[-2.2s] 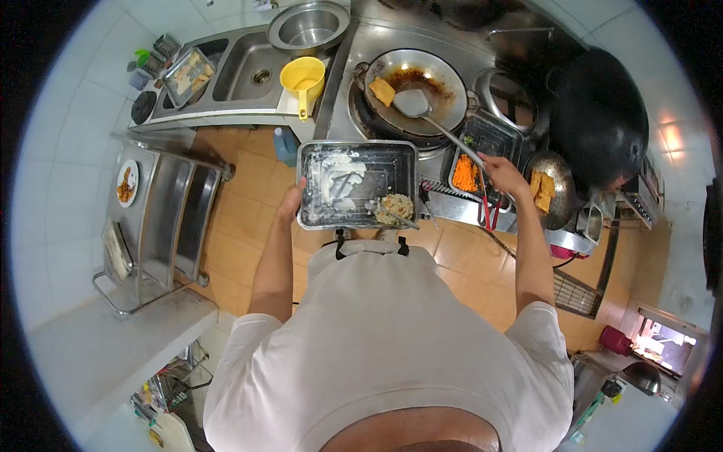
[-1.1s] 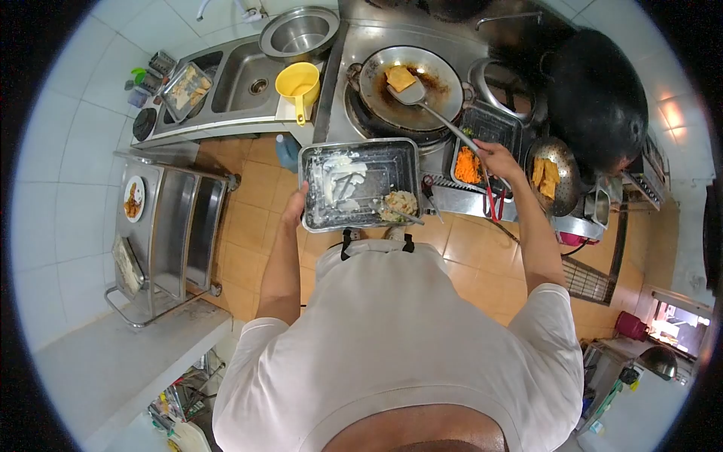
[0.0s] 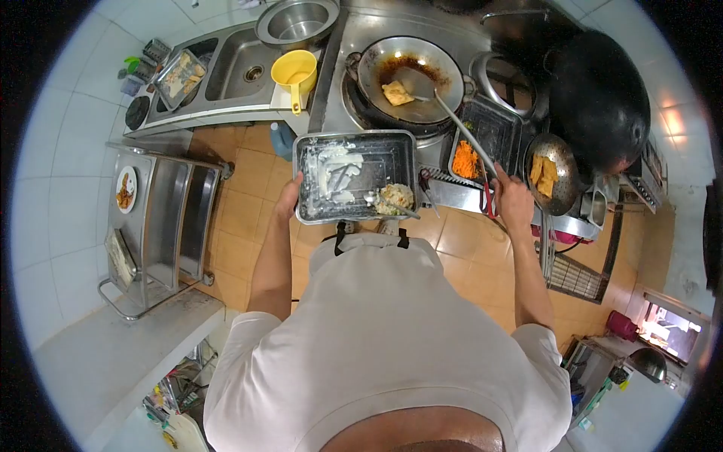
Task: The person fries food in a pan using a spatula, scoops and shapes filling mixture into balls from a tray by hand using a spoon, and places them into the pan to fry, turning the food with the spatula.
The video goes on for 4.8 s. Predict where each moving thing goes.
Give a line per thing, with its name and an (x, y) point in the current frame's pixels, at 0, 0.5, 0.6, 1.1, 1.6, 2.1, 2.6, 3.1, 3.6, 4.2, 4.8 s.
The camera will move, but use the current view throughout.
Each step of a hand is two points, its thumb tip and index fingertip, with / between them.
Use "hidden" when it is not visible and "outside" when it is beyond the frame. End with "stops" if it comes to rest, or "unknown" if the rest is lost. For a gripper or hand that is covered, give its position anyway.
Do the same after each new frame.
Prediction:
long metal spatula: (461, 127) (487, 118) (478, 123) (450, 118) (452, 130) (452, 134) (468, 116) (450, 118) (441, 134) (458, 131) (446, 121)
golden fried food piece: (396, 93) (410, 83) (393, 82) (393, 71) (392, 88) (385, 99) (411, 82) (412, 89) stops
right hand: (498, 181)/(498, 164) (513, 141)/(512, 130) (508, 141)/(506, 136) (483, 153)/(481, 141) (490, 180)/(487, 162) (489, 186)/(487, 168) (489, 162)/(495, 151) (472, 159)/(474, 142) (453, 177)/(462, 161) (462, 177)/(466, 169) (457, 170)/(462, 150)

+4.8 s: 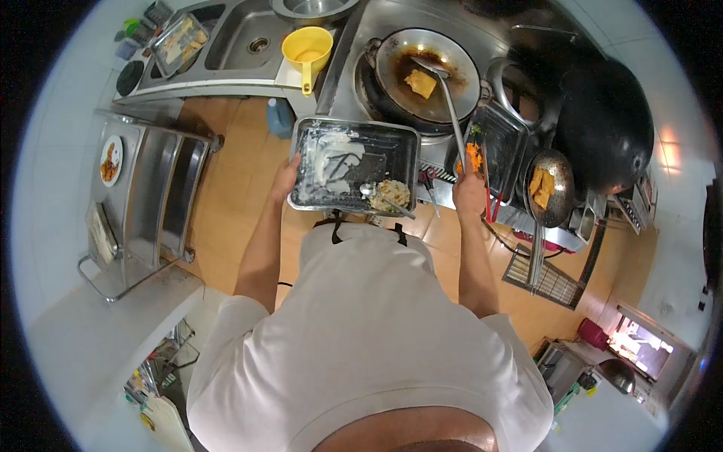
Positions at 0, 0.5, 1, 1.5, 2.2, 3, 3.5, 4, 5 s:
rectangular steel tray with white smears: (354, 165) (342, 158) (323, 165) (336, 166) (353, 168) (336, 170) (331, 171) (333, 169) (336, 167)
metal spoon: (389, 202) (378, 196) (346, 194) (369, 201) (390, 200) (369, 206) (362, 209) (365, 208) (368, 206)
mound of filling mixture: (390, 195) (376, 188) (346, 191) (367, 196) (391, 195) (367, 201) (360, 203) (363, 203) (366, 201)
right hand: (462, 174)/(470, 155) (448, 167)/(456, 152) (432, 151)/(452, 136) (403, 205)/(411, 190) (410, 226)/(423, 219) (419, 194)/(424, 190) stops

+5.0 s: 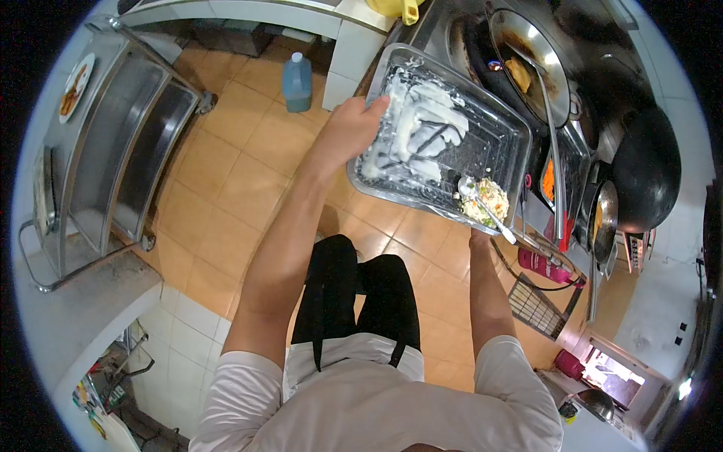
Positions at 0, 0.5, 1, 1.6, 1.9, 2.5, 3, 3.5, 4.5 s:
rectangular steel tray with white smears: (442, 136) (453, 139) (452, 150) (437, 146) stops
long metal spatula: (551, 127) (551, 127) (551, 127) (551, 127) (551, 120) (593, 150) (599, 165) (598, 145) (562, 128)
golden fried food piece: (517, 75) (517, 75) (517, 75) (517, 75) (517, 75) (564, 68) (605, 75) (619, 75) (619, 75)
metal spoon: (487, 210) (494, 210) (479, 209) (463, 209) (467, 209) stops
mound of filling mixture: (485, 201) (494, 200) (483, 202) (469, 200) stops
right hand: (480, 205)/(484, 204) (467, 242)/(475, 240) (462, 341)/(469, 333) (562, 202)/(586, 186) (556, 189)/(565, 178) (603, 210)/(593, 219) (618, 239)/(620, 220) (610, 212)/(606, 199) (579, 174)/(583, 153)

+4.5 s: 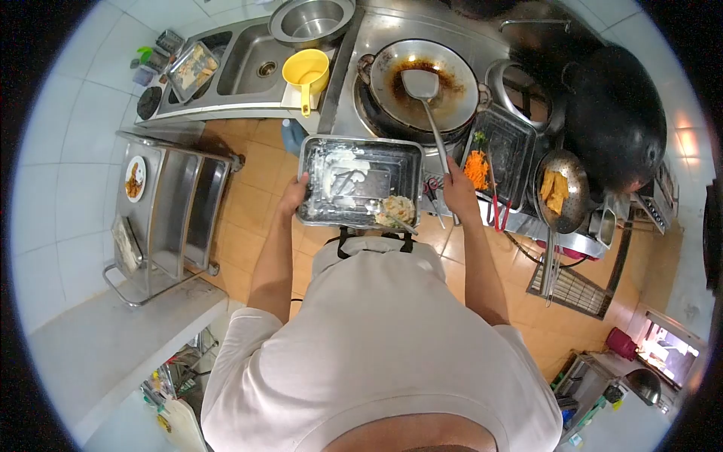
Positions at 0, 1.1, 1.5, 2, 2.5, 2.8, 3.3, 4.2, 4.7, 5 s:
long metal spatula: (437, 138) (445, 132) (438, 140) (440, 140) (460, 136) (450, 135) (448, 140) (466, 135) (456, 133) (450, 135)
right hand: (448, 172)/(452, 153) (453, 175)/(458, 157) (444, 177)/(448, 159) (447, 180)/(450, 162) (463, 184)/(474, 171) (463, 193)/(470, 175) (464, 197)/(471, 178) (474, 197)/(482, 179) (466, 195)/(473, 179) (464, 201)/(469, 184)

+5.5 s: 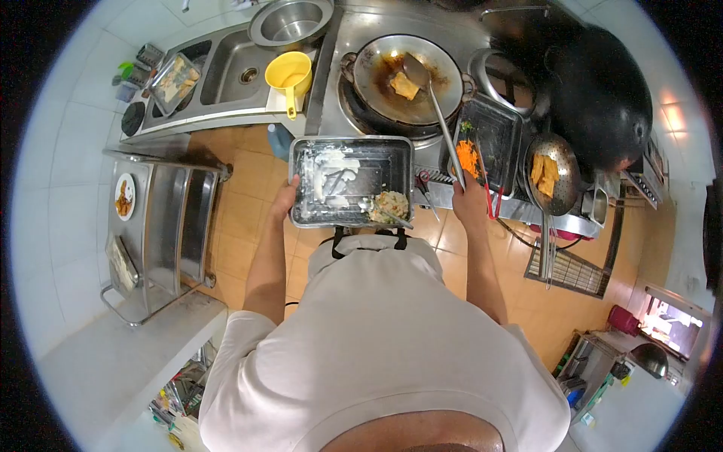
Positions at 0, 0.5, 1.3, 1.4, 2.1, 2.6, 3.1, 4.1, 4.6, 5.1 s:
long metal spatula: (444, 128) (442, 123) (432, 130) (429, 131) (425, 134) stops
metal spoon: (387, 215) (387, 215) (387, 215) (387, 214) (390, 216) (390, 215) (390, 215) (380, 211) (402, 202) (398, 191)
left hand: (297, 175)/(300, 179) (295, 174)/(299, 178) (296, 174)/(299, 178) (294, 175)/(298, 179) (296, 174)/(299, 179) (296, 173)/(299, 179) (297, 174)/(300, 180) (298, 176)/(297, 180) (289, 196)/(294, 191) (298, 205)/(308, 202)
right hand: (457, 185)/(463, 170) (457, 172)/(463, 154) (448, 177)/(449, 153) (442, 177)/(446, 154) (433, 189)/(444, 165) (432, 186)/(447, 168) (442, 178)/(464, 157) (399, 222)/(402, 215) (408, 196)/(411, 196) (421, 203)/(421, 194)

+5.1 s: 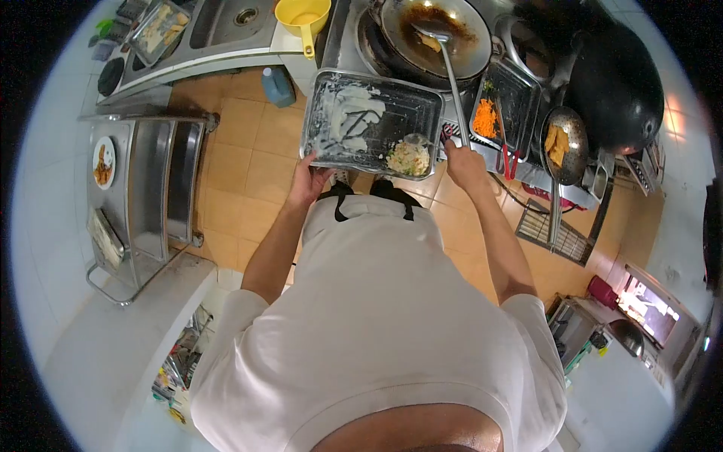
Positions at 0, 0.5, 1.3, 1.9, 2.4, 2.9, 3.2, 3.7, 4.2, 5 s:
metal spoon: (427, 142) (425, 155) (429, 152) (426, 164) (416, 166) (405, 164) (405, 162) (419, 163) (401, 163) (398, 168)
left hand: (312, 152)/(322, 149) (338, 154)/(349, 152) (359, 160)/(376, 164) (363, 162)/(375, 165) (363, 161)/(374, 163) (364, 161)/(374, 162) (365, 161)/(375, 161) (366, 162)/(376, 164) (362, 161)/(373, 164) (365, 167)/(373, 166)
right hand: (451, 158)/(450, 148) (439, 180)/(434, 162) (443, 173)/(435, 156) (438, 180)/(432, 161) (432, 191)/(424, 169) (430, 194)/(419, 170) (429, 191)/(419, 174) (436, 165)/(425, 161) (424, 186)/(413, 164) (418, 172)/(409, 167)

